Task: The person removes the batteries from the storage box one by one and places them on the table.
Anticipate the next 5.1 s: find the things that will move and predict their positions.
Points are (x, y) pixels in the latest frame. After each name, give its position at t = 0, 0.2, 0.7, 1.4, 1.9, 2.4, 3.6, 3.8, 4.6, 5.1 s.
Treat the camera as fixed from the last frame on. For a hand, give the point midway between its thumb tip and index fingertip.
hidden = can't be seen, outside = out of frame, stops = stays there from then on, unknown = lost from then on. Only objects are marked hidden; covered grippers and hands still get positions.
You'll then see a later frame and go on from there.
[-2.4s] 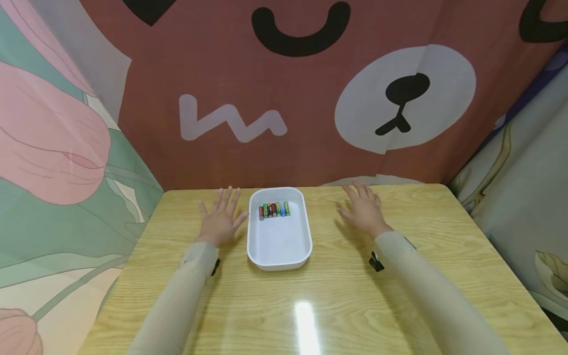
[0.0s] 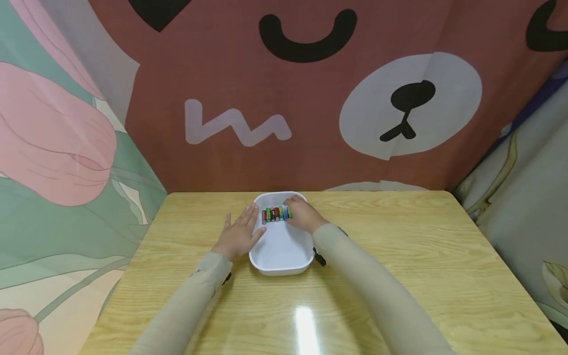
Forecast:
green and yellow battery: (290, 212) (290, 212) hidden hidden (289, 218) (290, 218) (286, 216) (288, 216) (296, 215) (304, 216)
right hand: (288, 211) (289, 211) (291, 212) (291, 215) (292, 220) (293, 222) (287, 217) (289, 217) (297, 216) (305, 215)

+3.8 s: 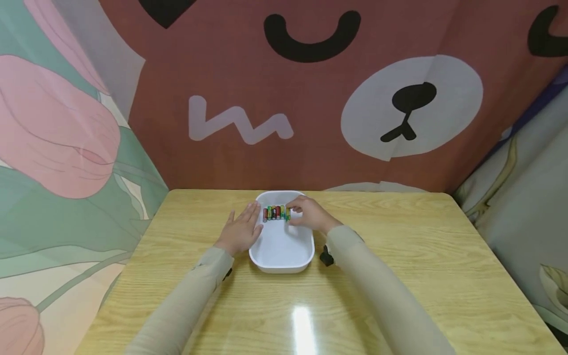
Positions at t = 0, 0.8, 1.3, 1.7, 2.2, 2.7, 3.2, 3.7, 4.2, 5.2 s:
green and yellow battery: (288, 214) (297, 213) (305, 214) (315, 214) (318, 222) (318, 227) stops
right hand: (289, 215) (298, 214) (306, 214) (316, 214) (319, 222) (320, 226) stops

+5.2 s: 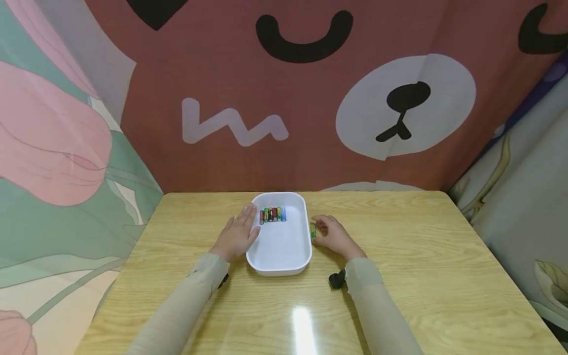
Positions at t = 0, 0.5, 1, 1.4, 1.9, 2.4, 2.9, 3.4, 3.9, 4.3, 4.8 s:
right hand: (314, 230) (318, 215) (315, 203) (301, 198) (289, 197) (284, 202) (282, 206) (283, 210) (284, 213) (286, 219) (287, 220)

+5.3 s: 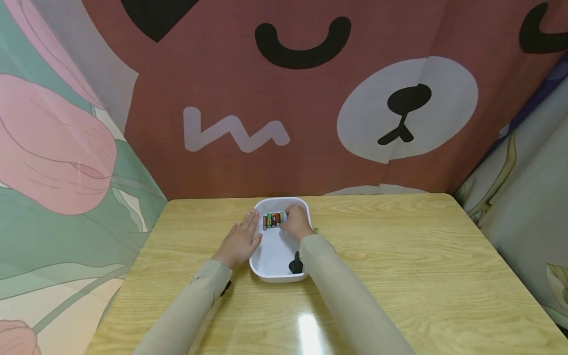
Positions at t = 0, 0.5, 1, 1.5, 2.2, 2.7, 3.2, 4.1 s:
light blue battery: (286, 216) (283, 216) (282, 216) (281, 214) (284, 211) (288, 212) (299, 213) (315, 215)
right hand: (285, 223) (283, 218) (282, 216) (281, 214) (285, 211) (289, 211) (300, 211) (317, 216)

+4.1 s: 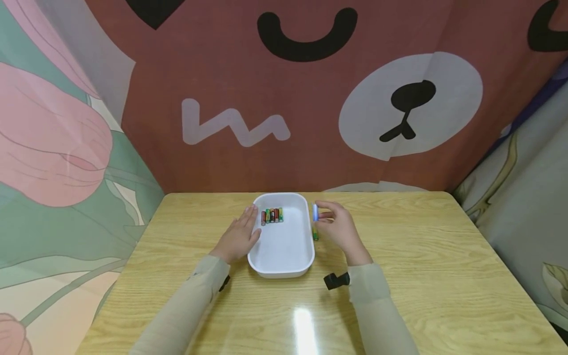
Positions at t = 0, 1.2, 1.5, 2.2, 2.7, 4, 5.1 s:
light blue battery: (315, 212) (325, 224) (324, 227) (323, 231) stops
right hand: (317, 213) (328, 224) (327, 227) (325, 231) (324, 231) (323, 230) (327, 226)

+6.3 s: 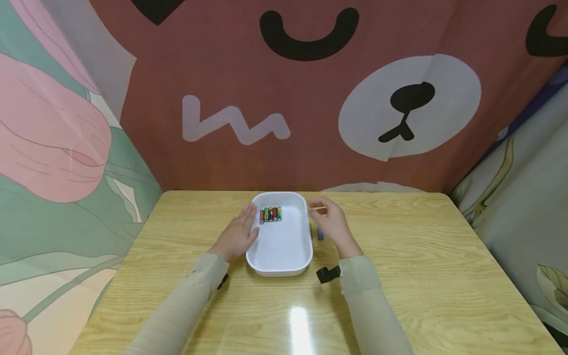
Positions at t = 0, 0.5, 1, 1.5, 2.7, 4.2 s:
right hand: (311, 206) (302, 199) (294, 197) (288, 199) (283, 207) (283, 214)

